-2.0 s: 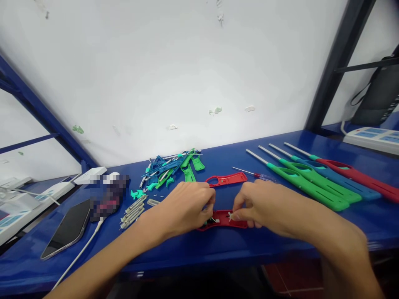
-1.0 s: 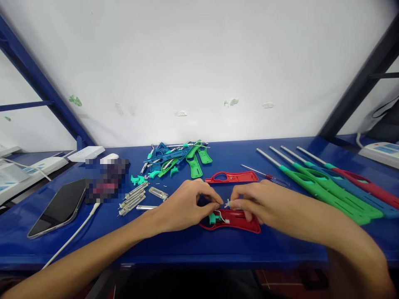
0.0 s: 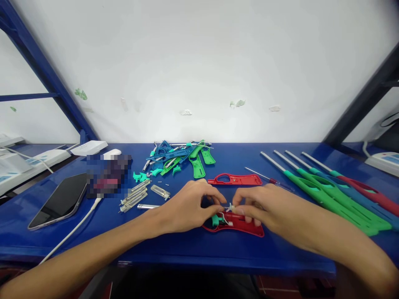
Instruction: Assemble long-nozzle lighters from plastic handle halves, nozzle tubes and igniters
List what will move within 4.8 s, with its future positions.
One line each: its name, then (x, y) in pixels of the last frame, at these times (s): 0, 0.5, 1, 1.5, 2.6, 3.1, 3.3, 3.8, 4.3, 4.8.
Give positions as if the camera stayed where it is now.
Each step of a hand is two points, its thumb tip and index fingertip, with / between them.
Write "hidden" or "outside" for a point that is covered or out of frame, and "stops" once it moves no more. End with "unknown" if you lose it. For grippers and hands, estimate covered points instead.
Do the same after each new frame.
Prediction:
clear plastic fuel tank: (238, 208) (239, 210) (238, 210) (238, 210) (237, 210) (237, 209) (237, 210) (240, 212) (243, 220) (242, 225)
left hand: (221, 207)/(227, 209) (221, 208)/(223, 214) (221, 209)/(221, 215) (221, 209)/(223, 216) (222, 208)/(223, 215) (224, 208)/(226, 215) (224, 208)/(226, 215) (226, 214)/(227, 206) (222, 236)/(224, 219) (222, 234)/(225, 217)
right hand: (238, 205)/(241, 218) (239, 207)/(243, 220) (237, 208)/(240, 219) (235, 207)/(241, 220) (234, 207)/(238, 219) (232, 206)/(236, 215) (233, 206)/(234, 214) (237, 208)/(235, 216) (242, 216)/(237, 222) (246, 223)/(235, 225)

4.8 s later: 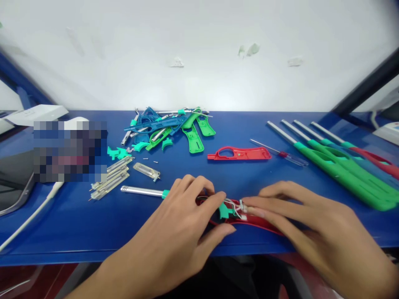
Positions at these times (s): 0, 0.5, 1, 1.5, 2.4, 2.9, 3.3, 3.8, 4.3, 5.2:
red handle half with nozzle and green trigger: (232, 213) (233, 213) (233, 213) (233, 213) (232, 210) (234, 199) stops
clear plastic fuel tank: (253, 209) (253, 209) (254, 210) (256, 210) (250, 208) (252, 197) stops
left hand: (228, 222)/(231, 199) (227, 221)/(241, 206) (227, 222)/(236, 215) (227, 222)/(240, 213) (223, 214)/(235, 206) (229, 209)/(237, 195) (231, 208)/(236, 199) (227, 206)/(233, 199) (227, 205)/(234, 200) (224, 207)/(230, 206)
right hand: (261, 209)/(242, 208) (262, 218)/(240, 207) (264, 214)/(249, 211) (270, 223)/(248, 213) (252, 239)/(248, 202) (247, 233)/(247, 200) (243, 237)/(240, 203) (242, 234)/(240, 198) (242, 236)/(241, 200) (245, 235)/(244, 200)

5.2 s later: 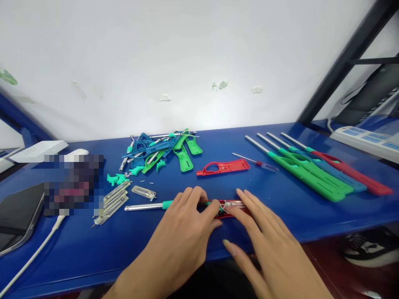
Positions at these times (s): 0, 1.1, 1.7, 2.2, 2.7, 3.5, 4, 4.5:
red handle cover half: (224, 168) (224, 168) (224, 168) (224, 168) (221, 167) (255, 165) (251, 169) (238, 174)
left hand: (213, 216)/(219, 214) (215, 215)/(219, 209) (213, 215)/(220, 210) (212, 216)/(219, 208) (216, 223)/(221, 196) (200, 202)/(210, 191) (121, 176)/(134, 178) (146, 196)/(159, 194)
right hand: (232, 238)/(229, 207) (230, 237)/(229, 207) (233, 235)/(232, 204) (247, 234)/(239, 195) (228, 176)/(222, 165) (267, 163)/(250, 161) (263, 163)/(254, 165) (240, 176)/(240, 172)

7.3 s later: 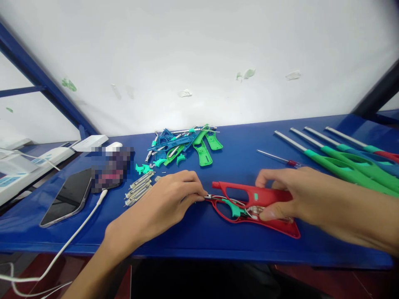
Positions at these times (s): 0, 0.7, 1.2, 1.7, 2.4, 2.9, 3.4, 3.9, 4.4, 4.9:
red handle cover half: (256, 197) hidden hidden hidden (258, 180) stops
clear plastic fuel tank: (274, 216) (274, 216) (274, 216) (274, 216) (274, 216) (266, 211) hidden hidden hidden (263, 210)
left hand: (200, 195)/(208, 202) (204, 199)/(206, 208) (204, 198)/(208, 206) (204, 197)/(208, 204) (204, 197)/(207, 205) (202, 196)/(202, 206) (204, 196)/(204, 206) (205, 196)/(205, 209) stops

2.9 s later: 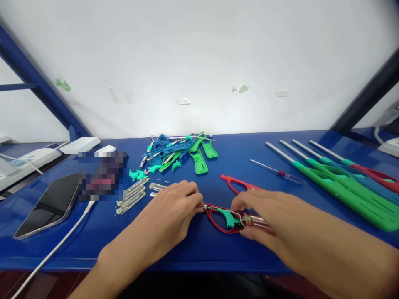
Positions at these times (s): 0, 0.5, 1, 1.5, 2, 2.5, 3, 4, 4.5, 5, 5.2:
red handle cover half: (252, 188) (252, 188) (252, 188) (252, 188) (252, 188) (255, 192) (266, 186) (243, 215) stops
clear plastic fuel tank: (259, 222) hidden hidden hidden (257, 220) (268, 218) (268, 218) hidden hidden hidden hidden
left hand: (198, 205)/(198, 216) (200, 205)/(199, 216) (201, 205)/(201, 218) (198, 207)/(198, 220) (199, 206)/(199, 221) (198, 207)/(200, 221) (202, 206)/(208, 218) (204, 206)/(211, 208) (206, 207)/(214, 205) (206, 206)/(213, 206) (204, 207)/(214, 202)
right hand: (244, 223)/(230, 218) (257, 238)/(227, 227) (270, 238)/(232, 216) (264, 240)/(233, 215) (246, 232)/(236, 210) (282, 212)/(267, 197) (292, 205)/(284, 192) (290, 238)/(261, 220) unknown

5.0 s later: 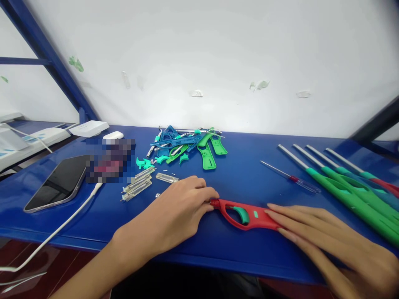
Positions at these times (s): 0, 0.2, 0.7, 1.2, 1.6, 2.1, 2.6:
red handle half with nozzle and green trigger: (249, 223) (249, 222) (250, 224) (250, 224) (250, 223) (252, 233) (245, 220)
red handle cover half: (256, 215) (256, 215) (256, 217) (257, 218) (257, 216) (259, 227) (254, 229)
left hand: (213, 202)/(220, 203) (210, 203)/(221, 199) (210, 203)/(223, 208) (205, 205)/(221, 212) (228, 217)/(226, 209) (223, 222)/(220, 221) (210, 210)/(227, 213)
right hand: (298, 244)/(278, 222) (294, 250)/(267, 223) (296, 246)/(269, 222) (291, 238)/(267, 222) (282, 229)/(273, 203) (287, 235)/(279, 215) (270, 234)/(263, 221)

